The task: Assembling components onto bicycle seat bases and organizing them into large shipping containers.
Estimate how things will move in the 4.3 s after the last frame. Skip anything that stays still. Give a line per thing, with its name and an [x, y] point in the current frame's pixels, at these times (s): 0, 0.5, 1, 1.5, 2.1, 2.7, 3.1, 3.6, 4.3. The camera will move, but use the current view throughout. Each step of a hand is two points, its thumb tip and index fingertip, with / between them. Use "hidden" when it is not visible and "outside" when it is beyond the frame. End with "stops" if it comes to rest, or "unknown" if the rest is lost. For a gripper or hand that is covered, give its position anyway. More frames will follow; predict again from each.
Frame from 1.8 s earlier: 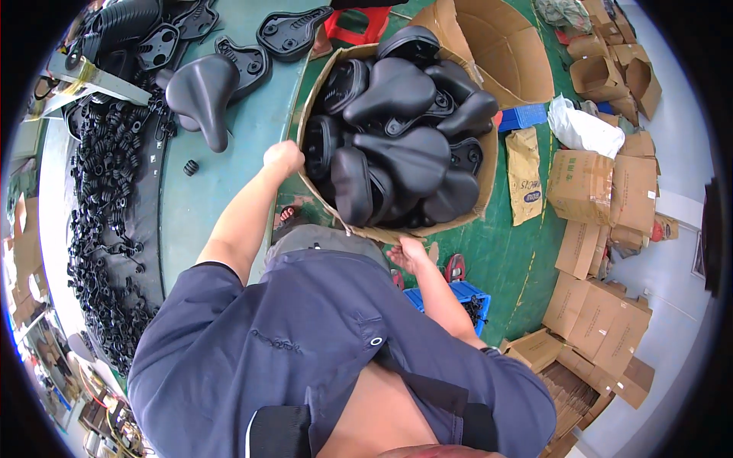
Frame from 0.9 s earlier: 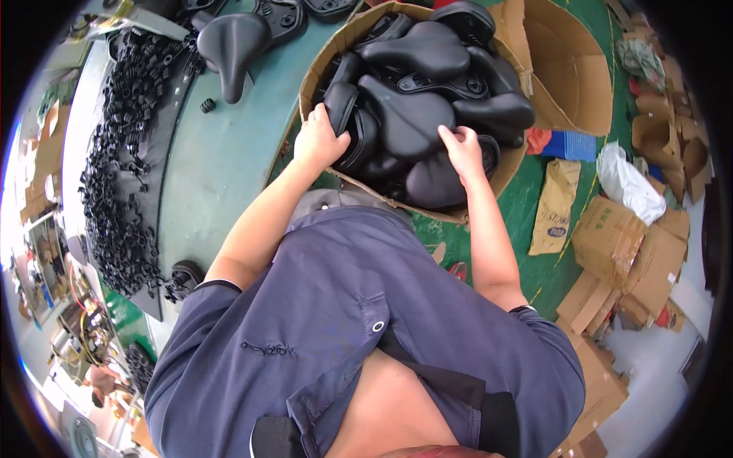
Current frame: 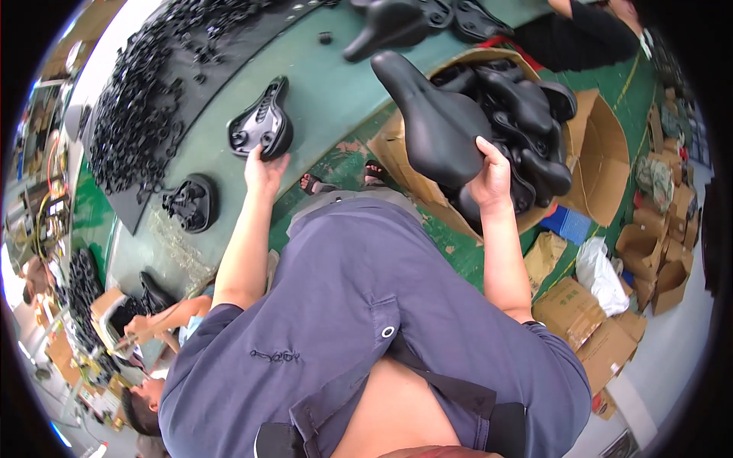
black bicycle saddle: [261, 121] [279, 126] [279, 126] [279, 126] [279, 126] [279, 126] [267, 122] stops
black bicycle saddle: [438, 124] [217, 140] [210, 93] [247, 54] [272, 46] outside outside outside outside
left hand: [258, 145]/[265, 141] [235, 141]/[222, 119] [236, 101]/[201, 105] [233, 79]/[215, 82] [234, 70]/[233, 74] [271, 72]/[267, 68] [271, 155]/[256, 140] [270, 152]/[256, 145] [273, 147]/[261, 144]
right hand: [479, 140]/[462, 126] [319, 129]/[332, 91] [302, 103]/[307, 48] [329, 55]/[326, 43] [347, 46]/[334, 61] [412, 26]/[399, 29] [499, 15]/[488, 12] [520, 16]/[515, 14] outside

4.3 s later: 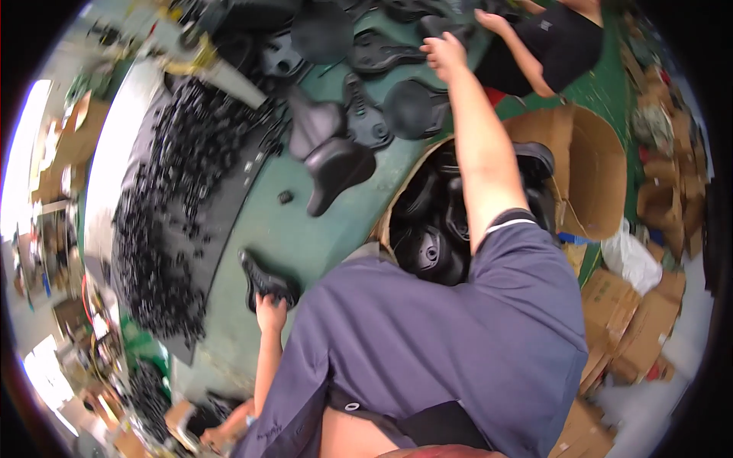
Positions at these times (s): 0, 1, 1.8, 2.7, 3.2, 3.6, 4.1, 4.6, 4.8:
black bicycle saddle: [268, 283] [263, 289] [246, 303] [253, 300] [254, 290] stops
black bicycle saddle: [314, 124] [306, 156] [312, 188] [300, 187] stops
black coil spring: [285, 197] [285, 197] [285, 197] [281, 188] [256, 234] [235, 276] [250, 314] stops
black coil spring: hidden hidden hidden hidden [310, 115] [243, 269] [253, 302] [260, 296] [260, 296]
left hand: [282, 301]/[272, 298] [272, 304]/[258, 304] [262, 322]/[250, 320] [245, 311]/[236, 306] [248, 304]/[240, 297] [240, 294]/[239, 284] [258, 320]/[252, 318] [221, 311]/[204, 311] [216, 305]/[202, 305]
right hand: [424, 42]/[443, 34] [312, 167]/[341, 147] [333, 221]/[334, 198] [288, 192]/[284, 184] [306, 126]/[308, 108] [246, 278]/[226, 267] [256, 304]/[241, 299] [229, 267]/[215, 253] [211, 237]/[204, 221]

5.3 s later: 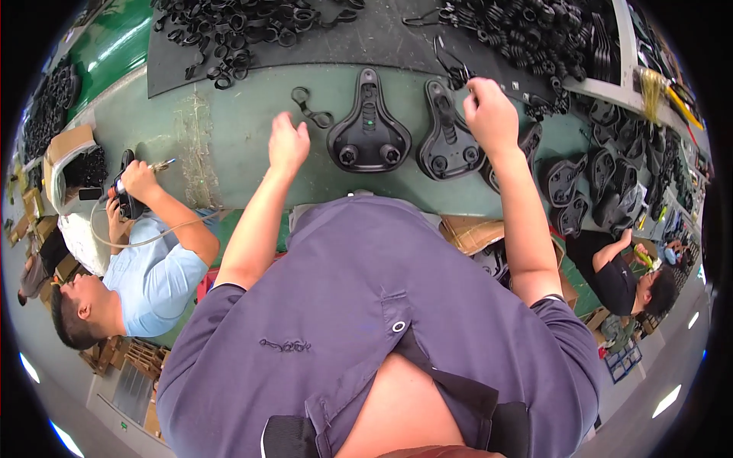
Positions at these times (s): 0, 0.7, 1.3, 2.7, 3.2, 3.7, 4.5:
black bicycle saddle: [369, 129] [369, 129] [369, 129] [370, 121] [295, 136] [132, 174] [132, 174]
black bicycle saddle: [447, 140] [447, 140] [447, 140] [447, 140] [442, 140] [365, 141] [376, 126]
black double-ring plastic link: [312, 108] [364, 151] [367, 153] hidden hidden hidden hidden
black saddle rail with clamp: [455, 69] [469, 128] [466, 128] [377, 110] [298, 138] [192, 134] hidden
left hand: [306, 127]/[294, 115] [347, 160]/[349, 135] [349, 167]/[352, 143] [365, 115]/[349, 104] [280, 155]/[279, 152] [347, 131]/[336, 120] [378, 148]/[379, 120]
right hand: [471, 95]/[471, 85] [459, 162]/[470, 152] [456, 145]/[479, 138] [361, 123]/[385, 94] [474, 129]/[485, 122] [496, 60]/[514, 47] [415, 140]/[416, 116]

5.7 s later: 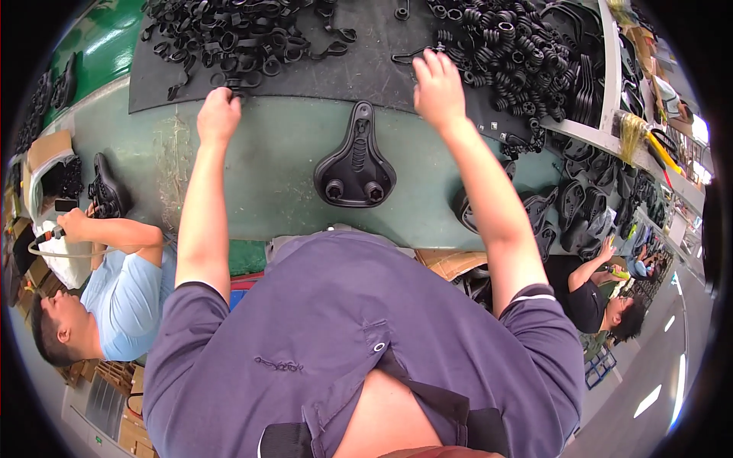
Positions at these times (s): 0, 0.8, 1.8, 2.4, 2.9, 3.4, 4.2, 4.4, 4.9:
black bicycle saddle: [356, 164] [356, 164] [356, 164] [356, 164] [356, 164] [356, 161] [219, 153] [114, 196] [114, 196]
black bicycle saddle: [472, 204] [472, 204] [472, 204] [472, 204] [472, 204] [472, 204] [451, 189] [369, 178] [351, 164]
black double-ring plastic link: [237, 88] [278, 69] [277, 160] [350, 187] [346, 186] hidden hidden hidden hidden
black saddle rail with clamp: [419, 60] [451, 161] [425, 183] [396, 143] [352, 162] [362, 153] [213, 158] [174, 154] [174, 154]
left hand: [234, 98]/[227, 95] [284, 92]/[265, 79] [254, 177]/[261, 154] [331, 196]/[338, 174] [333, 198]/[337, 176] [355, 155]/[341, 140] [212, 186]/[213, 181] [265, 161]/[263, 157] [332, 157]/[326, 133]
right hand: [419, 83]/[416, 61] [447, 155]/[461, 150] [422, 204]/[445, 191] [394, 125]/[388, 132] [348, 155]/[366, 143] [346, 166]/[368, 138] [463, 199]/[472, 191] [402, 171]/[404, 168] [418, 72]/[440, 59]

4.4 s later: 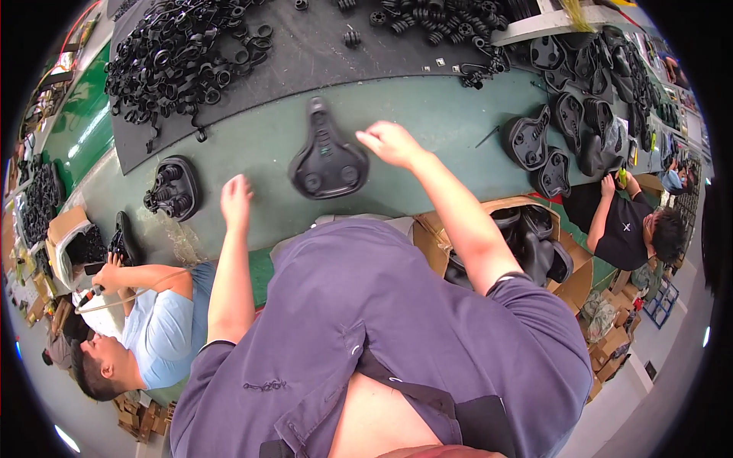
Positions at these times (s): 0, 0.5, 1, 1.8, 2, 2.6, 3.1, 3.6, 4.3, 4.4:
black bicycle saddle: [326, 158] [308, 152] stops
black coil spring: hidden hidden [298, 131] [291, 180] [290, 181] [287, 179] [287, 179] [287, 179] hidden hidden
black coil spring: hidden [348, 29] [310, 126] [322, 171] stops
black double-ring plastic link: hidden [191, 127] [191, 127] [191, 127] [191, 127] [191, 127] [217, 141] [240, 139] [301, 172] [305, 175]
black saddle rail with clamp: hidden outside hidden hidden hidden [295, 2] [296, 30] [380, 142] [339, 148] [336, 145]
left hand: [239, 178]/[239, 176] [290, 153]/[278, 135] [291, 127]/[297, 116] [298, 184]/[289, 167] [298, 191]/[292, 172] [244, 150]/[227, 142] [221, 154]/[223, 154] [241, 156]/[228, 151] [289, 175]/[287, 161] [290, 181]/[285, 160]
right hand: [358, 140]/[364, 138] [339, 46]/[356, 26] [300, 146]/[297, 119] [318, 172]/[314, 163] [320, 174]/[314, 165] [300, 35]/[297, 14] [316, 17]/[327, 31] [390, 145]/[409, 127] [329, 131]/[339, 132] [324, 124]/[331, 131]

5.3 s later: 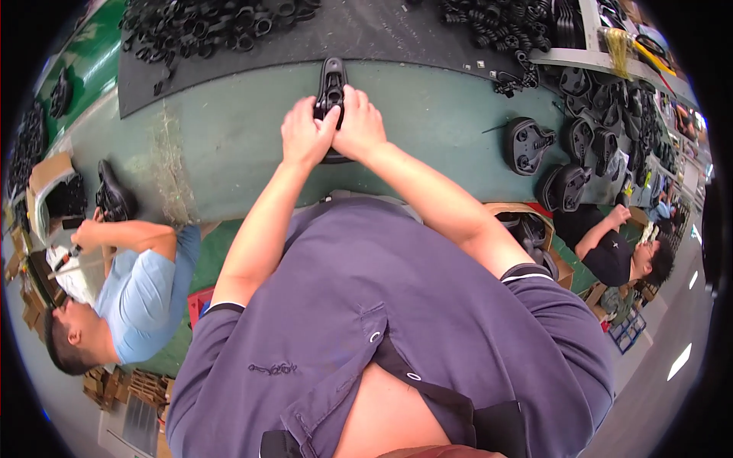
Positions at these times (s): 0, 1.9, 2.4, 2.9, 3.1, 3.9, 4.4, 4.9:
black bicycle saddle: [333, 112] [286, 122] stops
black bicycle saddle: [527, 144] [512, 152] [371, 150] [401, 109] stops
black bicycle saddle: [550, 188] [530, 179] [420, 147] stops
black bicycle saddle: [570, 187] [534, 169] [470, 155] [487, 151] stops
black bicycle saddle: [577, 137] [577, 137] [577, 137] [577, 137] [577, 137] [526, 160] [519, 157] [519, 157]
black saddle rail with clamp: [331, 103] [276, 122] [276, 122] [276, 122] [276, 122] [276, 122] [276, 122] hidden
thin black bolt: hidden hidden hidden hidden [384, 117] [378, 88] [393, 100] hidden
pair of thin black bolts: hidden hidden hidden hidden hidden [556, 116] [544, 101] [556, 125]
left hand: [333, 113]/[312, 101] [462, 128]/[458, 103] [297, 179]/[281, 164] [321, 156]/[323, 151] [364, 148]/[372, 129] [367, 108]/[367, 95] [384, 103]/[383, 96] [462, 134]/[460, 126]
right hand: [323, 120]/[350, 88] [518, 190]/[524, 177] [474, 161]/[473, 129] [495, 165]/[491, 152] [538, 136]/[537, 135] [536, 179]/[537, 161] [529, 102]/[537, 108] [539, 134]/[537, 132]

